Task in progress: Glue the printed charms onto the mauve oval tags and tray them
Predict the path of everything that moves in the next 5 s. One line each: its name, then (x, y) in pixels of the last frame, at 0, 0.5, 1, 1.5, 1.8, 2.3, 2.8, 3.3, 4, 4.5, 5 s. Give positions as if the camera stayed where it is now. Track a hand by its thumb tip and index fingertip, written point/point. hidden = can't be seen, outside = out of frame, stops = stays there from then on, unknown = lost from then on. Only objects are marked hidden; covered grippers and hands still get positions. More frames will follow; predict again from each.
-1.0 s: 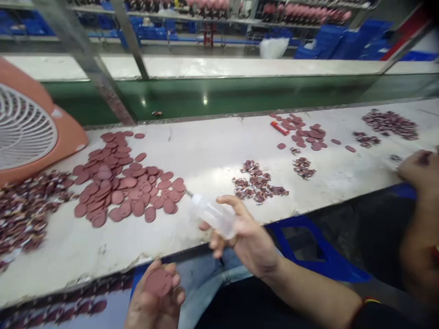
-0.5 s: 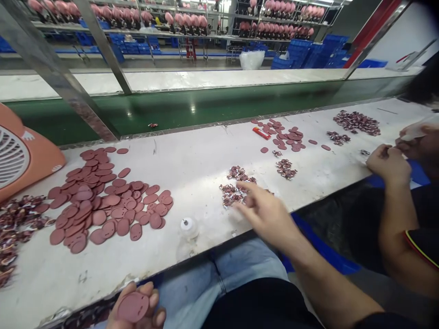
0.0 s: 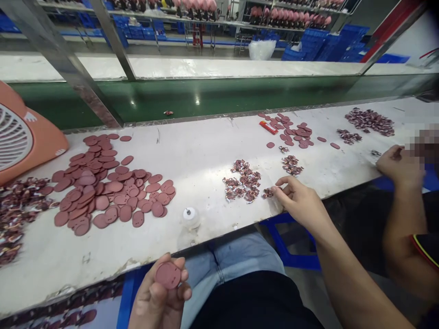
mauve oval tag: (168, 275) (194, 281) (181, 304) (182, 303) (180, 300) (180, 301) (173, 307) (174, 305) (150, 315) (137, 284) outside
dark red printed charm: (275, 190) (226, 271) (154, 318) (152, 325) (152, 326) outside outside outside outside outside outside
left hand: (171, 262)/(165, 256) (190, 276)/(198, 261) (175, 294)/(189, 289) (174, 298)/(193, 287) (175, 294)/(189, 290) (175, 294)/(187, 294) (170, 300)/(185, 289) (169, 297)/(184, 287) (132, 322)/(171, 281) (147, 304)/(141, 301) outside
right hand: (272, 189)/(276, 190) (240, 265)/(237, 267) (195, 291)/(178, 295) (191, 297)/(183, 302) (192, 296)/(187, 301) (190, 298)/(184, 306) (187, 308)/(178, 315) (184, 308)/(176, 318) (162, 327)/outside (140, 314)/(134, 318) unknown

